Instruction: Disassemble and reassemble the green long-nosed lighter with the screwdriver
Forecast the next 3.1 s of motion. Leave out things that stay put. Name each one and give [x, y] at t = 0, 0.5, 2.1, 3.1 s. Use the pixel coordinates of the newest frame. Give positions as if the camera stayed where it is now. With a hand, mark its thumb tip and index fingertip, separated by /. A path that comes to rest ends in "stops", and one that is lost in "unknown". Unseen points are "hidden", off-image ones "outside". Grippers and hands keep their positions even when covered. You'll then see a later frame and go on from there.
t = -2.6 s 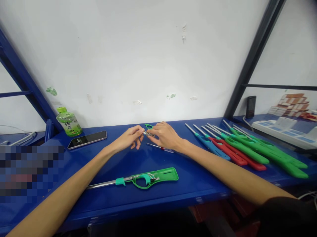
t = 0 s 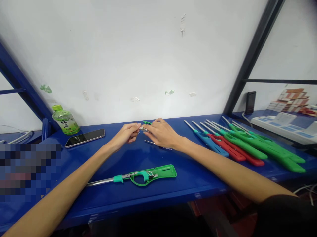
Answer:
clear lighter fuel tank with white valve: [146, 130] [146, 130] [146, 130] [147, 141]
left hand: [143, 126]/[144, 125] [145, 132]/[147, 134] [138, 122]/[141, 123] unknown
right hand: [145, 133]/[141, 129] [145, 131]/[141, 127] [143, 128]/[140, 130] [144, 139]/[144, 147]

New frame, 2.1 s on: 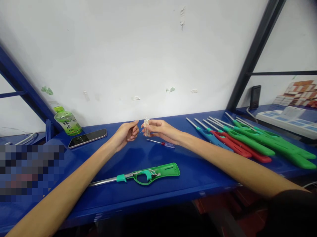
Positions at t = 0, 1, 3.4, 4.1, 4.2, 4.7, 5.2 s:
clear lighter fuel tank with white valve: [147, 128] [149, 140] [149, 142] [148, 139] [149, 132] [162, 158] [166, 164]
right hand: [144, 127]/[141, 129] [145, 137]/[146, 146] [146, 142]/[148, 149] [145, 137]/[147, 145] [147, 131]/[149, 140] [160, 162]/[163, 162] [159, 169]/[161, 171]

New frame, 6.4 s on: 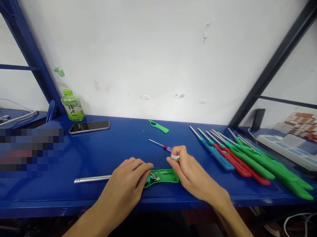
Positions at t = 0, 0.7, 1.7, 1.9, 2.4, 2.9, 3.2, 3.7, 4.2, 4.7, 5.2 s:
green long-nosed lighter body: [150, 178] [150, 182] [151, 183] stops
clear lighter fuel tank with white valve: [176, 158] [164, 170] stops
right hand: [169, 159]/[172, 162] [160, 174]/[156, 167] [160, 175]/[157, 170] [160, 175]/[156, 170] [160, 177]/[153, 171] [161, 174]/[157, 167] [161, 174]/[157, 169] stops

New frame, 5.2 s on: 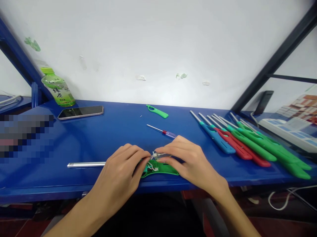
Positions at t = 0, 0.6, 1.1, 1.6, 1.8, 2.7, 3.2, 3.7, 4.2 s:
clear lighter fuel tank with white valve: [162, 155] [162, 156] [163, 161] stops
left hand: [147, 156]/[150, 158] [148, 157]/[152, 158] [148, 165]/[156, 160] [149, 169]/[154, 159] [150, 169]/[154, 162] [152, 169]/[154, 162] [150, 169]/[152, 165] [149, 169]/[152, 167] [150, 170]/[152, 169]
right hand: [159, 160]/[156, 154] [157, 161]/[154, 155] [158, 165]/[154, 159] [160, 166]/[155, 163] [160, 166]/[154, 162] [164, 163]/[153, 159] [163, 163]/[153, 161] [164, 162]/[154, 158] [163, 165]/[161, 167]

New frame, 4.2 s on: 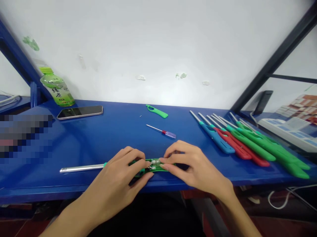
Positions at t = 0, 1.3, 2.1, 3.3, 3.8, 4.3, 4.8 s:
green long-nosed lighter body: [145, 169] [144, 168] [135, 167] [137, 168] [137, 168] [133, 169] [136, 170]
green lighter casing cover: [158, 111] [158, 111] [156, 112] [156, 113] [154, 114] [153, 127] [148, 166]
left hand: [150, 170]/[151, 169] [151, 171]/[155, 164] [118, 166]/[124, 166] [119, 167]/[126, 164] [118, 168]/[125, 164] [110, 159]/[117, 155] [117, 166]/[126, 158]
right hand: [163, 165]/[160, 167] [169, 141]/[158, 135] [160, 115]/[158, 111] [161, 117]/[159, 117] [159, 117]/[155, 113] [165, 132]/[157, 126] [164, 172]/[155, 163]

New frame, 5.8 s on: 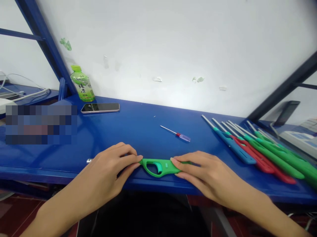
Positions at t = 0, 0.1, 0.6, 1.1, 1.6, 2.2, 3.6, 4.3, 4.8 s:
green long-nosed lighter body: [154, 169] [153, 168] [154, 166] [158, 166] [157, 165] [159, 172] [158, 161] [156, 168] [158, 171]
green lighter casing cover: [166, 167] [165, 166] [166, 164] [172, 165] [171, 164] [174, 170] [175, 165] [177, 166] [180, 169]
left hand: [137, 163]/[144, 164] [138, 162]/[144, 164] [140, 160]/[143, 162] [144, 163]/[151, 168] [139, 162]/[146, 157] [131, 170]/[151, 166] unknown
right hand: [180, 172]/[170, 164] [179, 172]/[169, 164] [180, 171]/[169, 160] [177, 172]/[173, 165] [181, 172]/[177, 163] [185, 175]/[177, 166] [179, 172]/[179, 150] [181, 172]/[179, 164] [180, 175]/[180, 167]

